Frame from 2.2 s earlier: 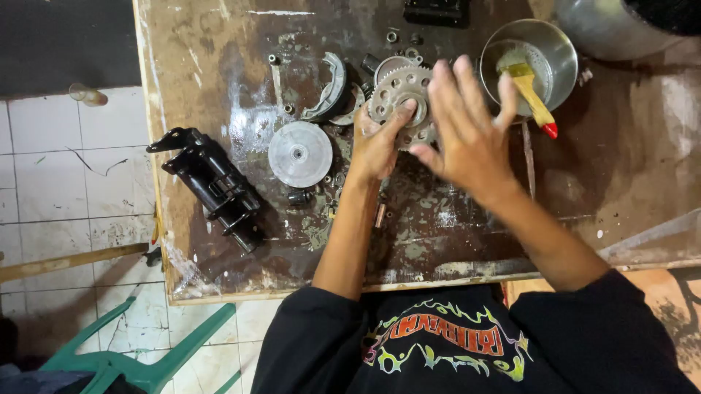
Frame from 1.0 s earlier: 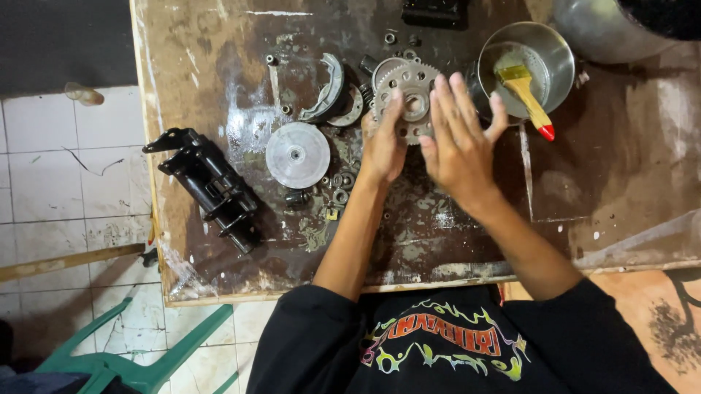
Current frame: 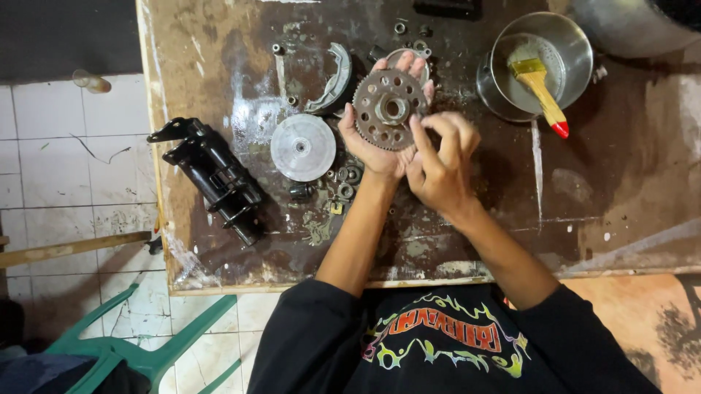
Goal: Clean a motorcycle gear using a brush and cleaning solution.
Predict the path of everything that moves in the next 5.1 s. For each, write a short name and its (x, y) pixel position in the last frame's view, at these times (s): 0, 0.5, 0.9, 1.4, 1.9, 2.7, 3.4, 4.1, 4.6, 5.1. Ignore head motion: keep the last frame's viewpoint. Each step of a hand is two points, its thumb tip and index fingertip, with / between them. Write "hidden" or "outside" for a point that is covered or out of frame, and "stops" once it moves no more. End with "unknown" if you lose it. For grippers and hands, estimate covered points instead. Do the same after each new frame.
toothed metal gear with holes: (391, 108) (391, 109) (388, 112) (391, 111) (389, 115) (374, 115) (392, 108) (386, 108) stops
left hand: (345, 102)/(384, 57) (346, 99)/(391, 55) (344, 109)/(384, 63) (345, 98)/(404, 61) (347, 115)/(383, 80) (325, 110)/(356, 85) (328, 98)/(367, 76) (346, 112)/(388, 64) (344, 119)/(377, 68) (351, 118)/(373, 66)
right hand: (416, 151)/(415, 117) (427, 149)/(412, 127) (421, 145)/(408, 126) (422, 145)/(411, 133) (418, 138)/(413, 114) (397, 163)/(387, 142) (429, 140)/(414, 119) (406, 152)/(397, 137) (414, 140)/(403, 124) (402, 160)/(395, 148)

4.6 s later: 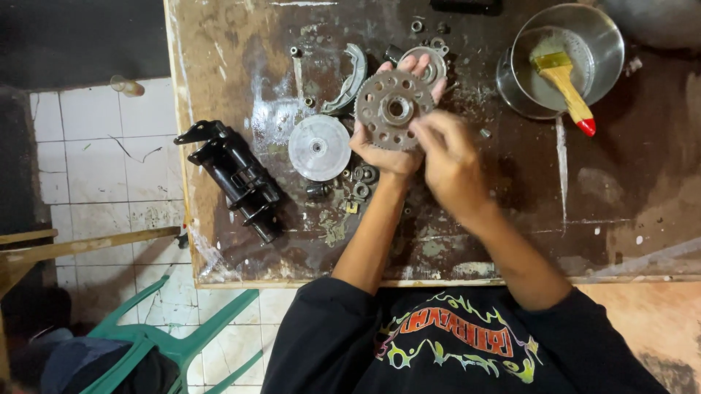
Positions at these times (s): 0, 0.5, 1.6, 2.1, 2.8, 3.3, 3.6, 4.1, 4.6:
toothed metal gear with holes: (395, 109) (395, 109) (406, 112) (414, 111) (409, 112) (398, 109) (410, 108) (420, 112) (412, 113)
left hand: (356, 118)/(389, 66) (363, 116)/(385, 63) (377, 121)/(401, 73) (379, 113)/(402, 61) (377, 102)/(403, 68) (361, 91)/(401, 63) (370, 90)/(415, 67) (378, 94)/(427, 62) (382, 88)/(438, 56)
right hand: (426, 139)/(415, 122) (414, 159)/(406, 147) (423, 152)/(413, 140) (410, 154)/(399, 134) (409, 147)/(395, 118) (416, 161)/(401, 147) (418, 146)/(410, 137) (438, 131)/(423, 114) (428, 123)/(414, 92)

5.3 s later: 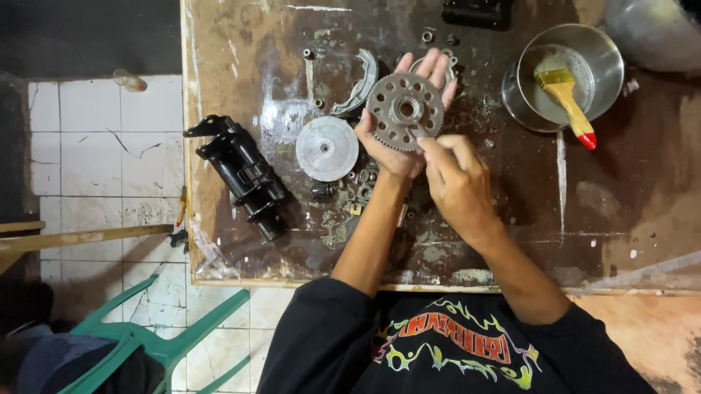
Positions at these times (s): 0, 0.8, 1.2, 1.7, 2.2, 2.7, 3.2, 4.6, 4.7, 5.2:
toothed metal gear with holes: (405, 111) (420, 137) (424, 121) (443, 121) (432, 110) (432, 118) (459, 126) (435, 107) (434, 102) (434, 113)
small folded piece of sandpaper: (421, 132) (405, 133) hidden hidden hidden hidden (506, 117) (455, 109) (453, 115) hidden
left hand: (364, 104)/(409, 57) (375, 113)/(415, 90) (377, 108)/(422, 65) (418, 116)/(460, 68) (423, 117)/(443, 68) (404, 102)/(446, 66) (468, 133)/(470, 114) (408, 92)/(437, 81) (389, 92)/(432, 78) (392, 87)/(434, 56)
right hand: (429, 157)/(424, 138) (398, 177)/(402, 141) (410, 167)/(408, 135) (430, 166)/(434, 106) (441, 137)/(437, 86) (469, 129)/(457, 102) (478, 111)/(495, 112) (447, 135)/(460, 110) (454, 145)/(457, 116) (461, 148)/(457, 115)

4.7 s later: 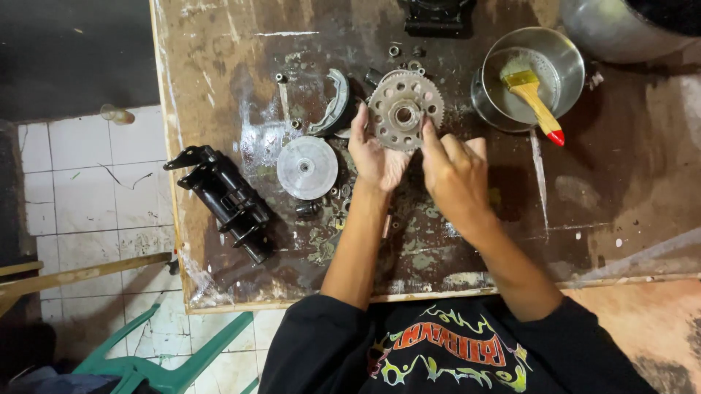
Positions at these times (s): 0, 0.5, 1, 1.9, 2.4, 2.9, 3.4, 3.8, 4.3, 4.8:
toothed metal gear with holes: (405, 112) (405, 122) (391, 117) (386, 123) (384, 121) (387, 123) (392, 124) stops
left hand: (361, 105)/(400, 89) (361, 101)/(399, 68) (354, 113)/(373, 72) (343, 113)/(367, 87) (343, 110)/(368, 81) (343, 114)/(388, 71) (372, 120)/(399, 73) (373, 124)/(400, 73) (366, 116)/(400, 73) (364, 114)/(410, 74)
right hand: (428, 151)/(427, 123) (436, 153)/(427, 123) (411, 169)/(397, 142) (426, 159)/(406, 139) (401, 178)/(384, 154) (425, 156)/(409, 130) (418, 167)/(416, 120) (405, 149)/(398, 112) (412, 144)/(396, 112) (417, 145)/(406, 110)

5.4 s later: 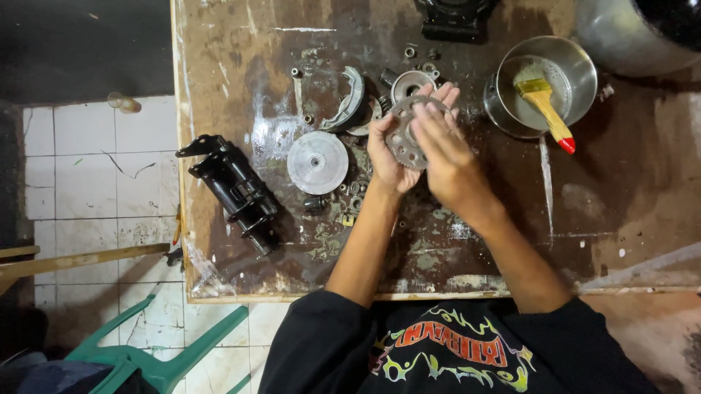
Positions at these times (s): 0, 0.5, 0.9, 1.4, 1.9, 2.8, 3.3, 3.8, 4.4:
small folded piece of sandpaper: hidden hidden (471, 96) hidden hidden hidden (462, 160) hidden hidden
left hand: (389, 109)/(431, 80) (386, 114)/(428, 85) (416, 108)/(423, 102) (400, 112)/(416, 105) (363, 111)/(420, 78) (389, 113)/(442, 88) (385, 103)/(441, 86) (388, 102)/(431, 73) (397, 107)/(437, 82)
right hand: (436, 138)/(412, 117) (419, 152)/(400, 129) (491, 117)/(487, 96) (428, 162)/(426, 139) (404, 165)/(407, 128) (432, 145)/(436, 137) (451, 159)/(458, 143) (435, 126)/(428, 100) (428, 119)/(428, 92)

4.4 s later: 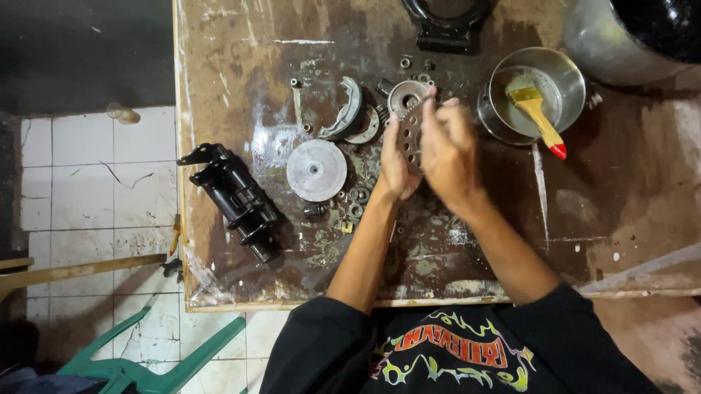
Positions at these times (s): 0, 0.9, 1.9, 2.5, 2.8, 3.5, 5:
toothed metal gear with holes: (416, 137) (423, 127) (413, 121) (414, 123) (407, 117) (404, 119) (406, 127)
yellow paintbrush with red tip: (538, 119) hidden (555, 88) (553, 57) (559, 61) (559, 65) (457, 83)
small folded piece of sandpaper: hidden (522, 80) hidden (518, 120) stops
left hand: (394, 115)/(432, 91) (418, 124)/(414, 110) (379, 118)/(407, 102) (374, 117)/(408, 80) (368, 113)/(396, 78) (361, 109)/(388, 75) (371, 108)/(409, 90)
right hand: (424, 126)/(424, 99) (528, 99)/(532, 90) (552, 103)/(568, 88) (540, 63)/(545, 61) (554, 66)/(554, 65) (537, 80)/(544, 67) (426, 95)/(426, 86)

